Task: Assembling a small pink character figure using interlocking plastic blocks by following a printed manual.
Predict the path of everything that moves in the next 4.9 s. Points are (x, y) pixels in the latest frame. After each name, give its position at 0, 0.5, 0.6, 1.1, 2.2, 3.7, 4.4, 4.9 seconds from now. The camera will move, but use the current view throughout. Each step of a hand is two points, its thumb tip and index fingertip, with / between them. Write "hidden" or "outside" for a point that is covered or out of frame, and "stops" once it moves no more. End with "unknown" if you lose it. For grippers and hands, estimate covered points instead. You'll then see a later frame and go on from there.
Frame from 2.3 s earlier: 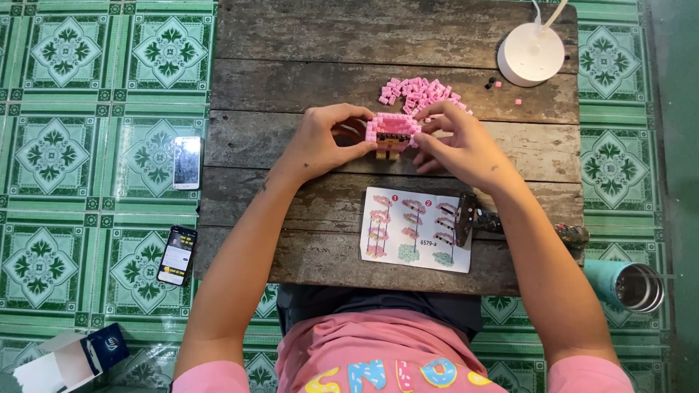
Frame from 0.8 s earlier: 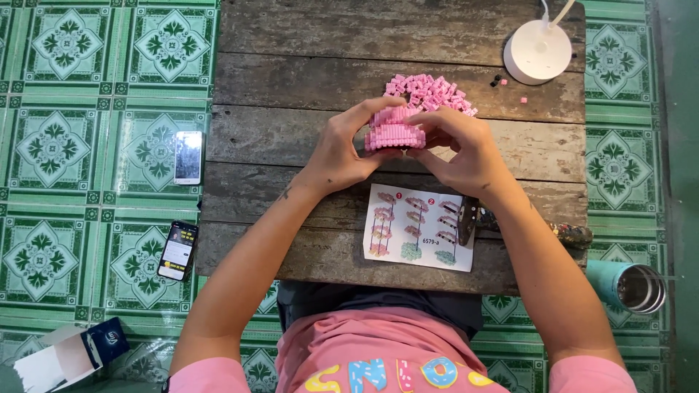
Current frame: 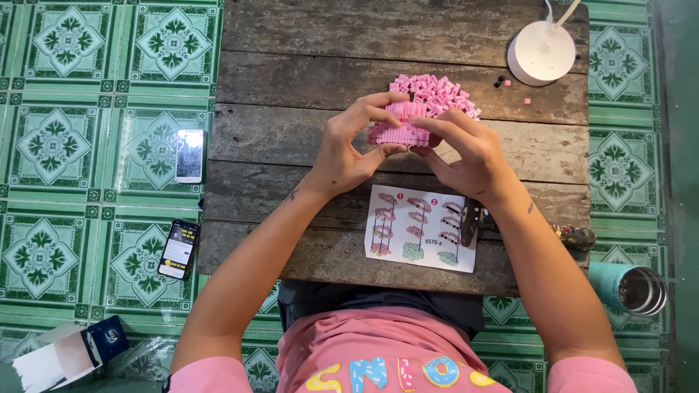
pink block character figure: (402, 126) (403, 121) (403, 120) (405, 119) (402, 119) (404, 125) (401, 129) (381, 156)
left hand: (408, 145)/(400, 128) (401, 146)/(386, 129) (402, 144)/(386, 129) (405, 149)/(392, 94) (403, 149)/(398, 85) (415, 149)/(413, 139) (413, 145)/(411, 127) (379, 116)/(388, 138)
right hand: (421, 144)/(412, 121) (424, 135)/(418, 117) (426, 135)/(419, 116) (423, 131)/(420, 114) (425, 133)/(420, 114) (417, 137)/(422, 129) (410, 142)/(416, 124) (388, 188)/(392, 131)

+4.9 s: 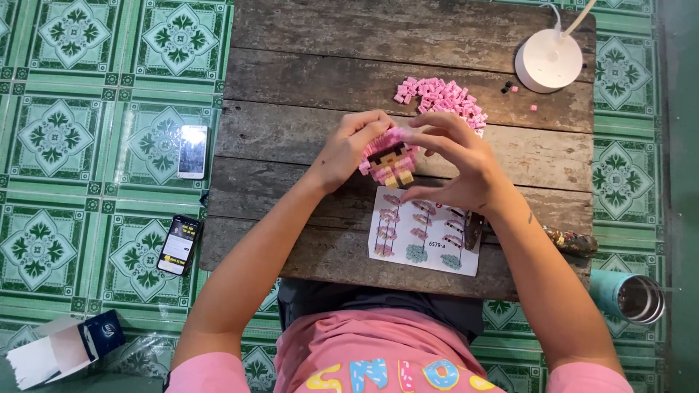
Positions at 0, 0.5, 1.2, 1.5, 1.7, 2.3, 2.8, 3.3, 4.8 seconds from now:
pink block character figure: (389, 157) (399, 156) (416, 140) (415, 139) (412, 138) (348, 91) (327, 96) stops
printed instruction sheet: (424, 231) (424, 231) (424, 231) (424, 231) (424, 231) (424, 231) (424, 231) (410, 291) (443, 227)
small hammer with mottled handle: (522, 235) (522, 235) (522, 235) (522, 235) (522, 235) (522, 235) (522, 231) (540, 236) (528, 237)
left hand: (387, 117)/(395, 139) (381, 112)/(410, 125) (412, 165)/(410, 119) (411, 165)/(411, 116) (407, 161)/(407, 117) (362, 121)/(342, 97) (406, 197)/(389, 167) (410, 303)/(428, 289) (417, 231)/(425, 189)
right hand: (395, 189)/(401, 132) (404, 166)/(410, 131) (417, 146)/(432, 112) (420, 146)/(432, 113) (421, 146)/(429, 106) (444, 137)/(441, 126) (484, 240)/(483, 208) (509, 231)/(499, 217) (479, 236)/(475, 232)

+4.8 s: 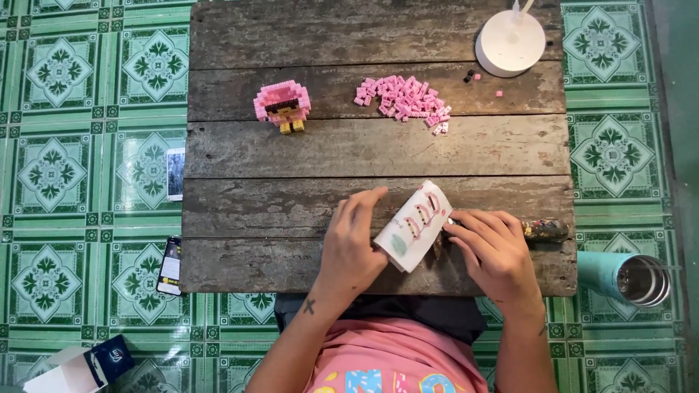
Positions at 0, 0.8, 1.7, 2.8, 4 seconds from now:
printed instruction sheet: (414, 226) (386, 212) (405, 220) (411, 216) (411, 216)
tiny pink block: (477, 76) (477, 76) (477, 76) (477, 76) (447, 150)
left hand: (388, 233)/(389, 190) (352, 228)/(356, 207) (367, 245)/(361, 218) (365, 218)/(366, 216) (386, 165)/(390, 163)
right hand: (453, 232)/(448, 228) (456, 234)/(447, 228) (456, 233)/(447, 225) (493, 92)/(490, 84) (455, 155)/(455, 146)

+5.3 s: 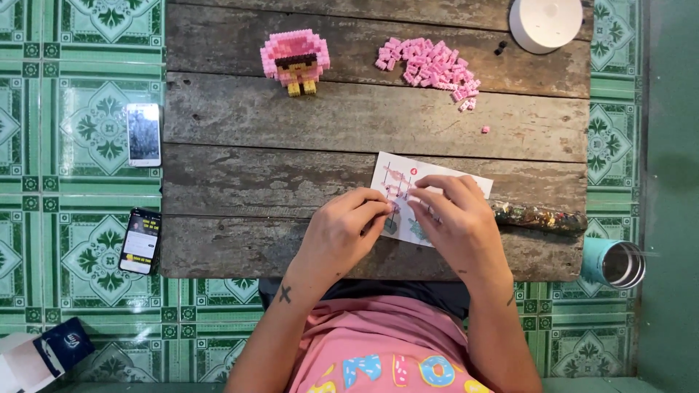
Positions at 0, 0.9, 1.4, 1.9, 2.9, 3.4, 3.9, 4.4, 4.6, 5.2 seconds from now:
tiny pink block: (485, 129) (485, 129) (485, 129) (485, 129) (485, 129) (483, 136) (400, 211) stops
right hand: (418, 200)/(413, 192) (401, 205)/(399, 208) (400, 208)/(398, 210) (402, 208)/(399, 211) (440, 191)/(431, 183) (488, 137)/(484, 135) (407, 216)/(405, 218) stops

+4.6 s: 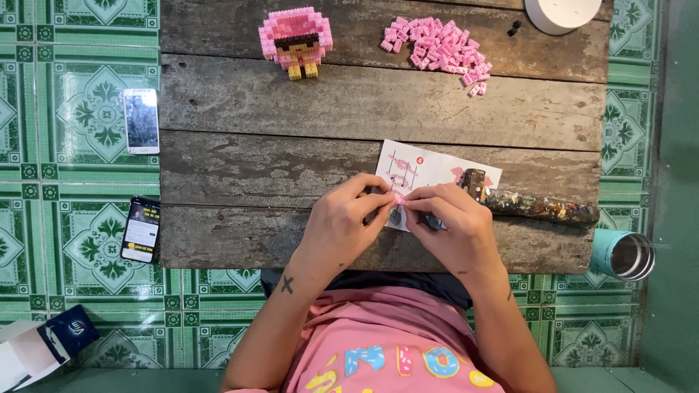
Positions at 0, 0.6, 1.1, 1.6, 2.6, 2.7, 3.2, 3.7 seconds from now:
tiny pink block: (398, 199) (397, 198) (396, 198) (395, 197) (383, 214) stops
tiny pink block: (403, 202) (401, 202) (400, 201) (400, 199) (386, 218) stops
left hand: (389, 203)/(393, 199) (389, 203)/(393, 199) (391, 203)/(392, 203) (390, 203)/(393, 204) (376, 213)/(382, 204) (377, 220)/(385, 205) (387, 224)/(387, 222) (383, 227)/(385, 221)
right hand: (411, 203)/(407, 205) (411, 205)/(408, 205) (408, 204)/(407, 205) (407, 203)/(405, 202) (412, 230)/(408, 217) (412, 230)/(407, 218) (461, 111)/(464, 100) (434, 87)/(443, 87)

